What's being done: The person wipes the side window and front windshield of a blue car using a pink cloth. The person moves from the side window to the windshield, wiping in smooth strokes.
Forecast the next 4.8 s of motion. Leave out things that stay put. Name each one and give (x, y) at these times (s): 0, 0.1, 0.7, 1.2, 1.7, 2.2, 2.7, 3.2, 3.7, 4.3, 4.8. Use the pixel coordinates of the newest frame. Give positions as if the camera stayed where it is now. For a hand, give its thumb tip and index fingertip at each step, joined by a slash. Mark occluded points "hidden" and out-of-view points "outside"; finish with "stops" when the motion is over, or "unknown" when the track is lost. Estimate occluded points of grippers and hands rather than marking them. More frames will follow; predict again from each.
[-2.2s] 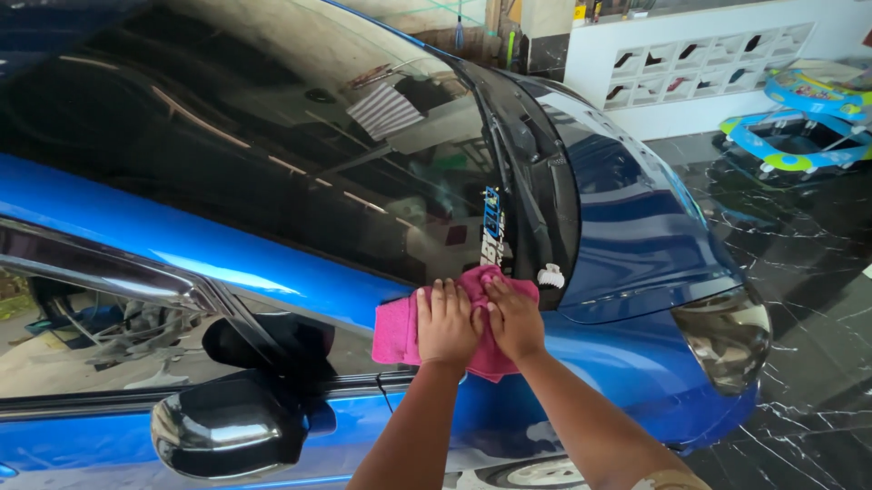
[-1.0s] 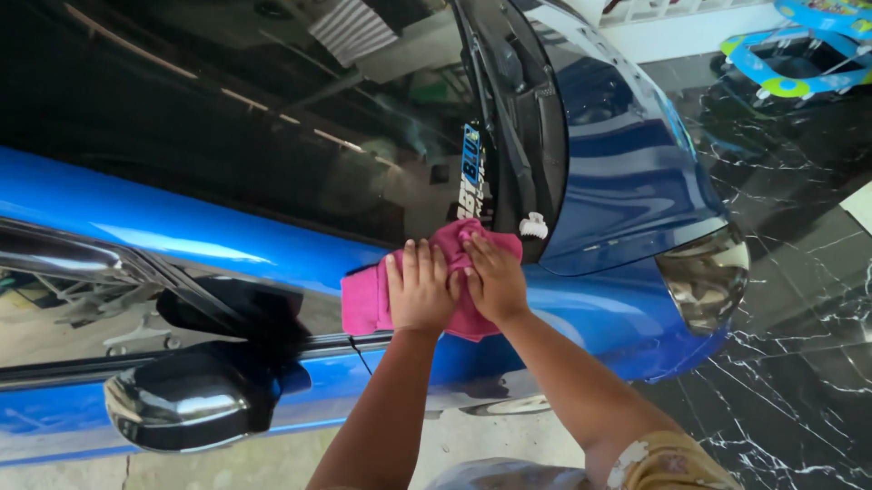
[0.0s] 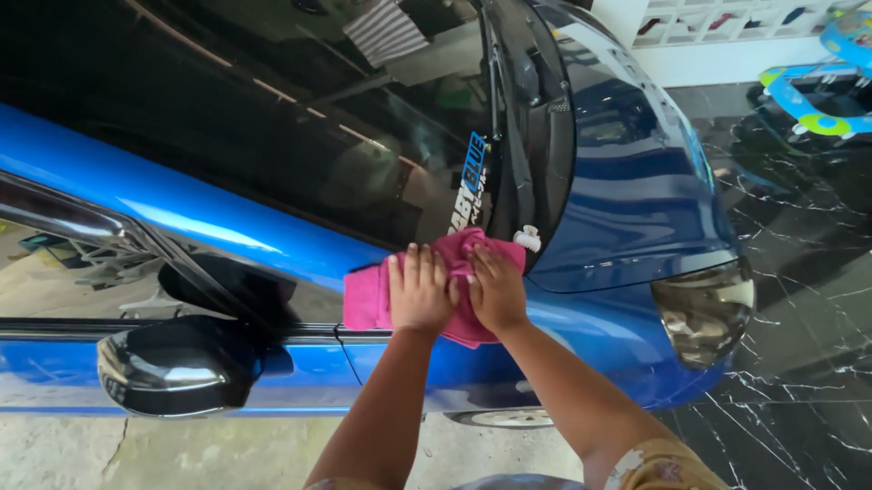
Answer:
pink cloth: (436, 289) (451, 289) (415, 281) (283, 249) (285, 253) (369, 284) (425, 291) (409, 287) (287, 256) (206, 231) (284, 254)
left hand: (455, 276)/(438, 251) (468, 279)/(452, 254) (437, 269)/(419, 242) (289, 237)/(273, 200) (294, 244)/(275, 206) (384, 278)/(375, 242) (440, 286)/(433, 253) (425, 280)/(419, 248) (294, 247)/(280, 209) (211, 219)/(188, 178) (295, 243)/(273, 206)
right hand: (465, 272)/(463, 251) (478, 274)/(476, 251) (444, 262)/(445, 243) (321, 232)/(328, 207) (322, 239)/(327, 215) (408, 264)/(409, 245) (457, 273)/(459, 254) (441, 268)/(446, 252) (323, 237)/(333, 217) (235, 208)/(249, 188) (318, 233)/(325, 214)

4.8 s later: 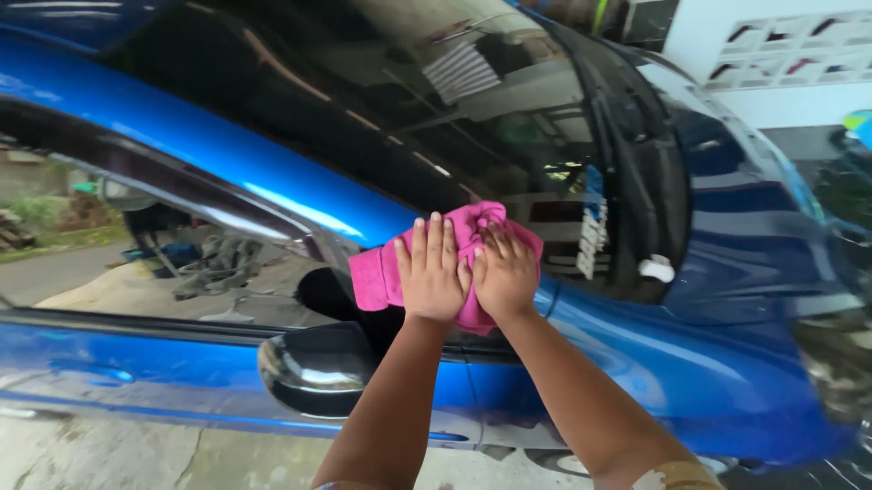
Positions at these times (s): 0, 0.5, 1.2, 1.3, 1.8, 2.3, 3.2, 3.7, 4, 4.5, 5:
pink cloth: (447, 267) (547, 307) (597, 313) (592, 311) (515, 295) (405, 253) (489, 291) (571, 316) (592, 312) (586, 312) (501, 290)
left hand: (463, 255)/(449, 219) (573, 303)/(565, 268) (623, 313)/(615, 282) (617, 310)/(609, 280) (541, 287)/(529, 253) (416, 244)/(402, 203) (511, 288)/(506, 252) (598, 314)/(594, 283) (621, 313)/(613, 283) (613, 310)/(601, 279) (527, 284)/(513, 246)
right hand: (478, 249)/(482, 231) (579, 288)/(577, 272) (615, 300)/(618, 282) (612, 297)/(616, 279) (542, 281)/(550, 268) (437, 241)/(447, 222) (520, 276)/(523, 260) (601, 300)/(604, 284) (621, 302)/(622, 284) (613, 298)/(619, 286) (530, 278)/(540, 267)

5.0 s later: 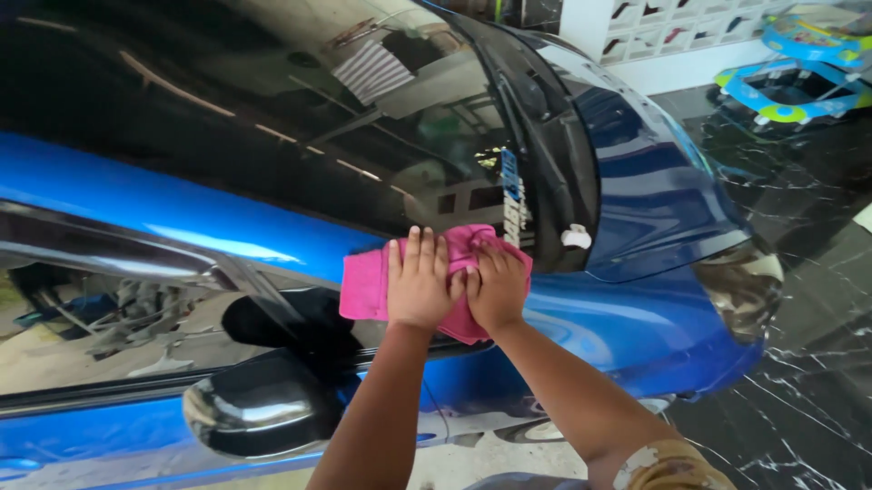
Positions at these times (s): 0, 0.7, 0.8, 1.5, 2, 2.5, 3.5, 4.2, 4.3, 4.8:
pink cloth: (437, 282) (342, 270) (347, 272) (456, 293) (507, 293) (520, 293) (545, 292) (568, 293) stops
left hand: (460, 271)/(441, 237) (358, 255)/(335, 215) (363, 256)/(340, 219) (477, 284)/(463, 252) (527, 287)/(513, 259) (545, 286)/(530, 260) (573, 287)/(558, 263) (595, 285)/(578, 262) stops
right hand: (464, 264)/(472, 252) (376, 252)/(385, 236) (381, 254)/(389, 238) (485, 273)/(488, 260) (532, 277)/(531, 262) (541, 281)/(538, 262) (564, 282)/(561, 259) (582, 282)/(577, 257) (583, 280)/(579, 258) (588, 280)/(585, 260)

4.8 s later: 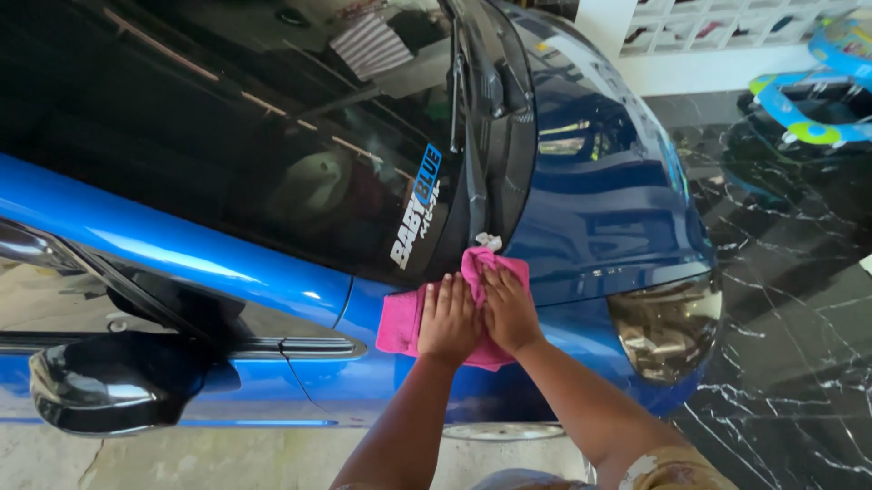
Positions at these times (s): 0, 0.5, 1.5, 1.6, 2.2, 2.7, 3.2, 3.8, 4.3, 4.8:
pink cloth: (455, 312) (459, 315) (503, 320) (518, 318) (479, 314) (508, 316) (513, 302) (528, 310) (529, 305) (474, 323)
left hand: (479, 307)/(468, 280) (480, 313)/(470, 285) (522, 316)/(513, 288) (537, 315)/(528, 286) (491, 307)/(474, 277) (523, 317)/(515, 288) (530, 298)/(518, 269) (544, 303)/(530, 276) (535, 298)/(531, 276) (465, 322)/(459, 299)
right hand: (479, 300)/(480, 279) (481, 307)/(480, 282) (523, 306)/(519, 282) (536, 304)/(532, 280) (495, 299)/(492, 273) (528, 298)/(525, 278) (533, 285)/(529, 260) (542, 296)/(535, 274) (541, 285)/(537, 274) (480, 304)/(475, 290)

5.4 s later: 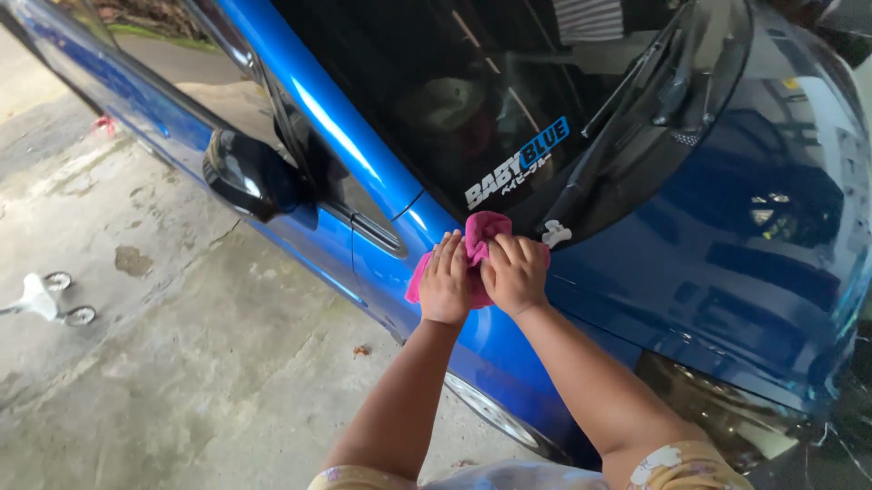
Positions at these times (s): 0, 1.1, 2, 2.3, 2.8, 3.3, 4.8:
pink cloth: (477, 264) (322, 359) (275, 426) (367, 406) (452, 421) (488, 481) (822, 310)
left hand: (463, 260)/(465, 239) (301, 361)/(292, 339) (258, 426)/(240, 405) (346, 413)/(329, 391) (420, 430)/(405, 403) (448, 484)/(433, 457) (757, 316)/(772, 288)
right hand: (487, 256)/(487, 244) (327, 342)/(320, 329) (277, 409)/(264, 399) (367, 390)/(349, 378) (460, 406)/(442, 389) (502, 472)/(481, 452) (857, 299)/(852, 280)

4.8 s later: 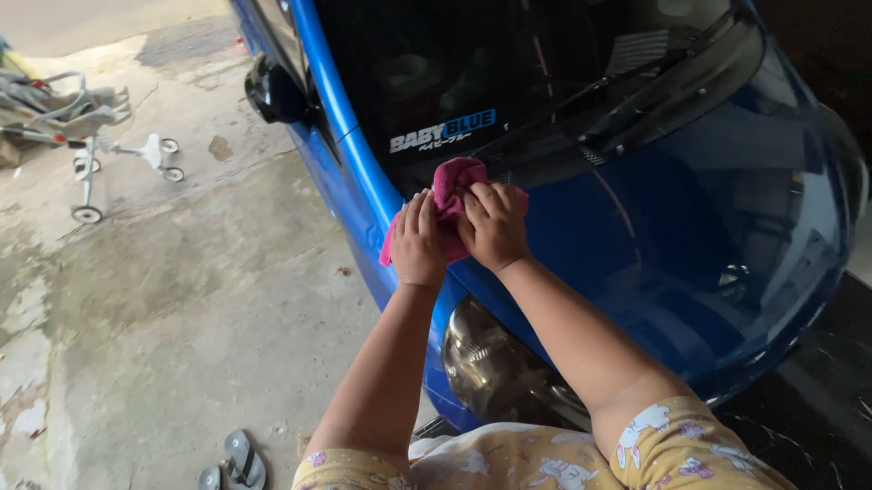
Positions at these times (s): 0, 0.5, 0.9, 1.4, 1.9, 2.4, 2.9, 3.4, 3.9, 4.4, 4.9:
pink cloth: (454, 215) (471, 205) (455, 201) (458, 233) (459, 233) (460, 229) (460, 229) (459, 230) (456, 227) (465, 235) (477, 217)
left hand: (429, 213)/(431, 192) (452, 201)/(456, 181) (452, 197)/(457, 181) (467, 226)/(449, 204) (468, 227)/(452, 203) (460, 227)/(431, 208) (464, 232)/(440, 207) (463, 234)/(440, 209) (465, 230)/(443, 206) (473, 238)/(452, 211) (486, 218)/(465, 194)
right hand: (461, 207)/(461, 194) (484, 197)/(483, 184) (477, 198)/(477, 181) (470, 228)/(474, 201) (471, 231)/(476, 202) (472, 224)/(478, 197) (472, 224)/(478, 197) (471, 225)/(477, 198) (468, 214)/(474, 191) (480, 227)/(488, 204) (492, 207)/(499, 181)

